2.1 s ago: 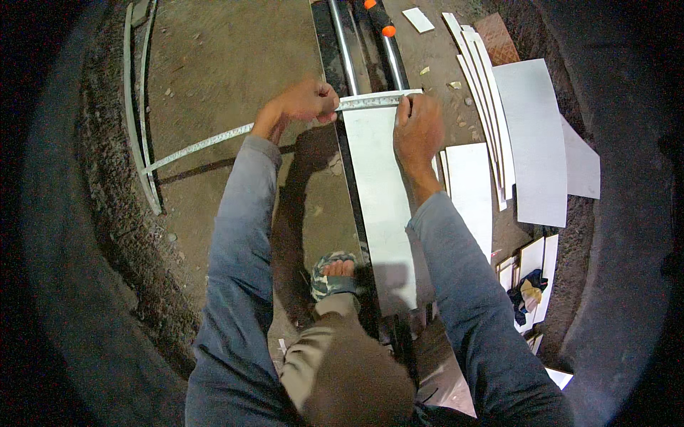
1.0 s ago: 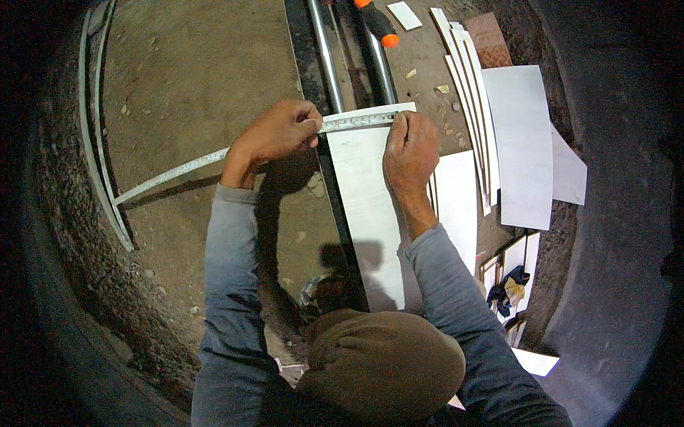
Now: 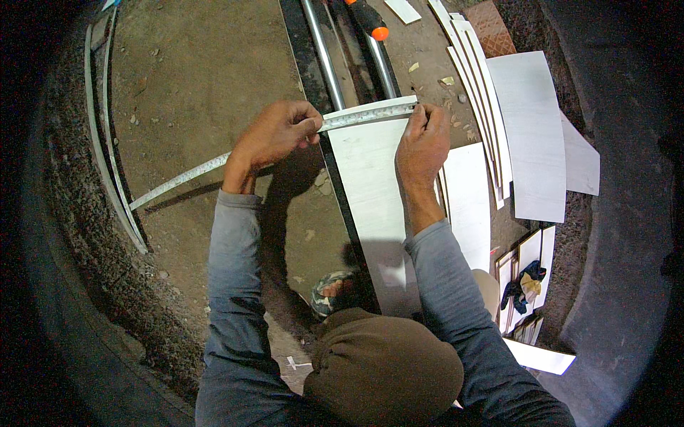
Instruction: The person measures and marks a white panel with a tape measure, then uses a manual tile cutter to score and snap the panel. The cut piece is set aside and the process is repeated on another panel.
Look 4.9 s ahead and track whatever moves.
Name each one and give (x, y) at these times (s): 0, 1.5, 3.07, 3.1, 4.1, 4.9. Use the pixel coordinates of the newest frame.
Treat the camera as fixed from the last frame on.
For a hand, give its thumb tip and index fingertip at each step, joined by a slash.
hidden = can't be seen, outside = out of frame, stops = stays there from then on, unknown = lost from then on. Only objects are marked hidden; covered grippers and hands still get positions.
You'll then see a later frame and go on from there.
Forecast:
measuring tape strip: (222, 160) (218, 160) (216, 163) (216, 163) (211, 166) (323, 115)
left hand: (319, 121)/(316, 130) (318, 120)/(313, 132) (315, 122)/(312, 134) (314, 123)/(312, 135) (313, 124)/(307, 136) (305, 116)/(297, 130)
right hand: (419, 109)/(421, 110) (414, 109)/(419, 109) (412, 110)/(415, 112) (411, 109)/(415, 112) (408, 110)/(412, 112) (424, 207)/(418, 207)

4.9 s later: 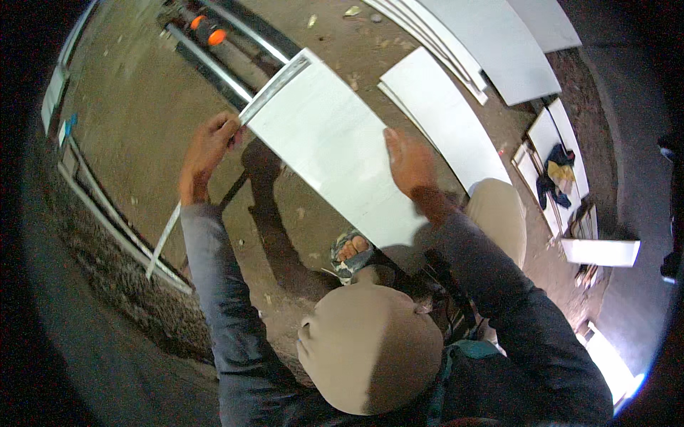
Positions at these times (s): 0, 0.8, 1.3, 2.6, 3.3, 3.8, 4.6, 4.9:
white rectangular tile: (340, 155) (353, 176) (339, 172) stops
measuring tape strip: (251, 110) (182, 198) (192, 192) (191, 195) (190, 196) (188, 199) (189, 193) (189, 190)
left hand: (237, 120)/(239, 134) (246, 109)/(249, 115) (244, 115)/(247, 125) stops
right hand: (387, 136)/(389, 139) (392, 128)/(396, 129) (313, 42)/(330, 44) (312, 52)/(321, 46) (312, 50)/(324, 50) (313, 51)/(319, 47) stops

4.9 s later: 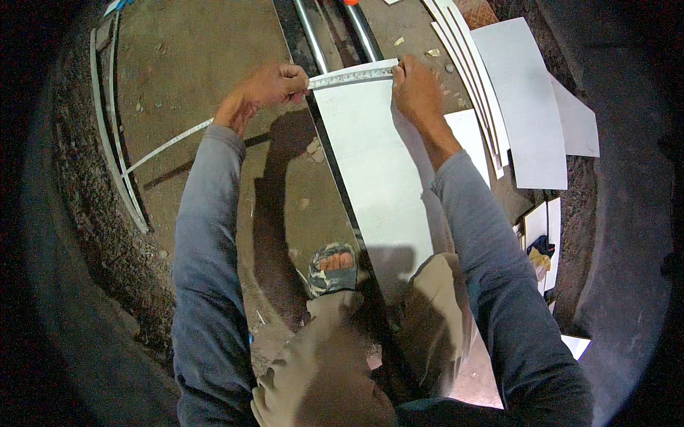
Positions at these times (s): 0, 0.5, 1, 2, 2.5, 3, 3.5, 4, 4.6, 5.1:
measuring tape strip: (207, 124) (196, 145) (262, 264) (285, 291) (284, 288) stops
left hand: (308, 83)/(303, 94) (302, 82)/(300, 92) (351, 228)/(346, 227) (352, 236)/(346, 242) stops
right hand: (394, 62)/(402, 64) (399, 53)/(411, 55) (428, 186)/(424, 186) (433, 213)/(434, 210) stops

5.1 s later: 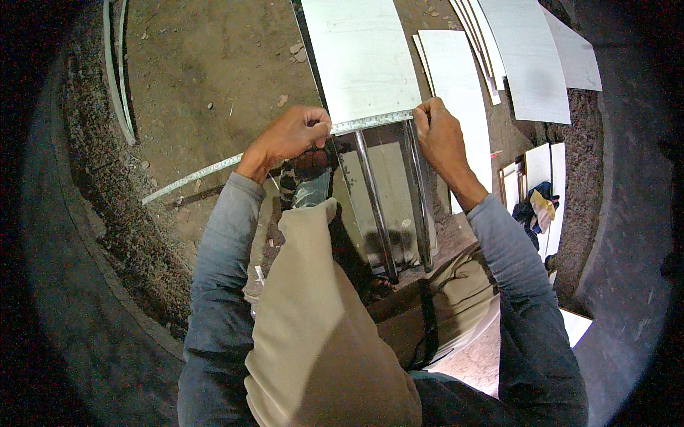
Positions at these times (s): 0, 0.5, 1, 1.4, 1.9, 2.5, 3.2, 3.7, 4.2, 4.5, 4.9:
white rectangular tile: (359, 46) (359, 46) (359, 46) (359, 46) (359, 46) (369, 11) (379, 8) outside outside outside outside
measuring tape strip: (235, 160) (237, 154) (235, 151) (231, 158) (246, 162) (283, 190) (309, 196) stops
left hand: (327, 128)/(323, 137) (328, 126)/(322, 136) (327, 126)/(324, 136) (327, 129)/(323, 138) (331, 157)/(325, 160) (323, 151)/(319, 148) (335, 114)/(334, 105) (278, 68)/(326, 44) (322, 20)/outside (337, 6)/outside outside
right hand: (418, 109)/(424, 111) (420, 106)/(424, 109) (418, 104)/(424, 107) (420, 110)/(424, 113) (423, 139)/(435, 148) (419, 111)/(410, 115) (431, 109)/(421, 114) (486, 58)/(462, 58) outside outside outside

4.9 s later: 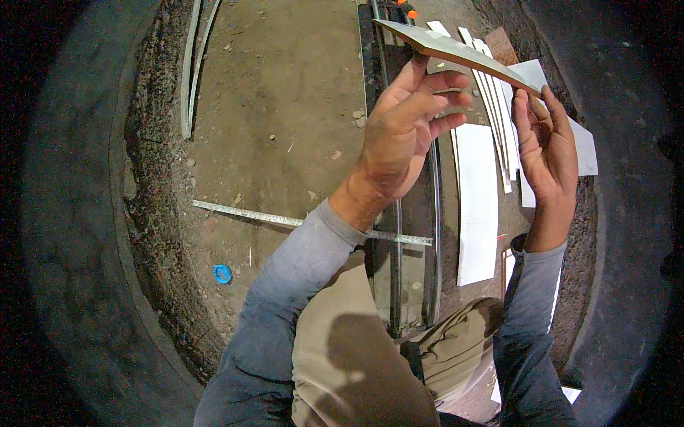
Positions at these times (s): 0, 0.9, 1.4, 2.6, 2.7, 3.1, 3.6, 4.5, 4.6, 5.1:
white rectangular tile: (449, 48) (451, 48) (457, 63) (419, 49) (418, 50) (436, 95) (415, 109) (405, 101) (405, 101) (334, 91)
left hand: (443, 96)/(446, 57) (438, 96)/(444, 59) (431, 67)/(434, 74) (383, 59)/(399, 65) (382, 59)/(398, 65) (392, 142)/(399, 138) (379, 171)/(382, 180) (379, 118)/(377, 121) (379, 117)/(376, 120) (303, 120)/(303, 121)
right hand: (547, 92)/(525, 87) (547, 92)/(525, 86) (536, 104)/(514, 98) (490, 113)/(484, 87) (491, 113)/(484, 88) (513, 142)/(464, 144) (467, 157)/(441, 178) (442, 160)/(439, 161) (442, 160)/(438, 163) (387, 150)/(391, 151)

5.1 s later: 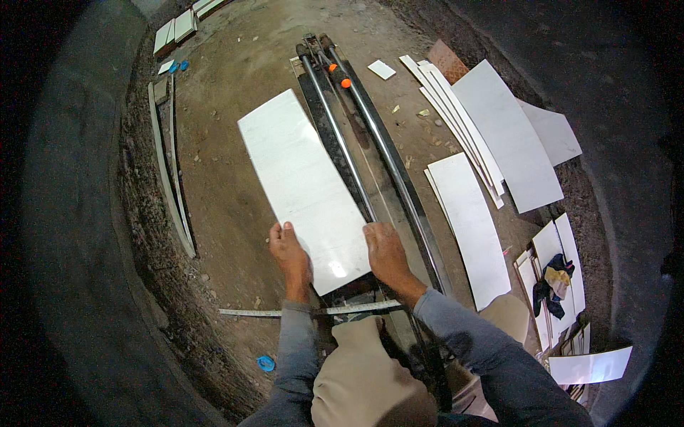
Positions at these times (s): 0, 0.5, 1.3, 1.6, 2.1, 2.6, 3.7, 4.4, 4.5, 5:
white rectangular tile: (305, 187) (301, 161) (333, 139) (333, 137) (337, 141) (336, 142) (333, 138) (333, 137) (333, 137) (335, 142)
left hand: (288, 223)/(288, 221) (277, 184)/(279, 183) (315, 156)/(317, 156) (314, 154)/(315, 153) (316, 157)/(319, 156) (318, 161)/(319, 157) (320, 163)/(309, 152) (318, 162)/(309, 152) (319, 162)/(309, 152) (319, 162)/(314, 157)
right hand: (370, 229)/(375, 225) (402, 208)/(415, 196) (408, 183)/(401, 193) (401, 171)/(392, 182) (395, 177)/(392, 184) stops

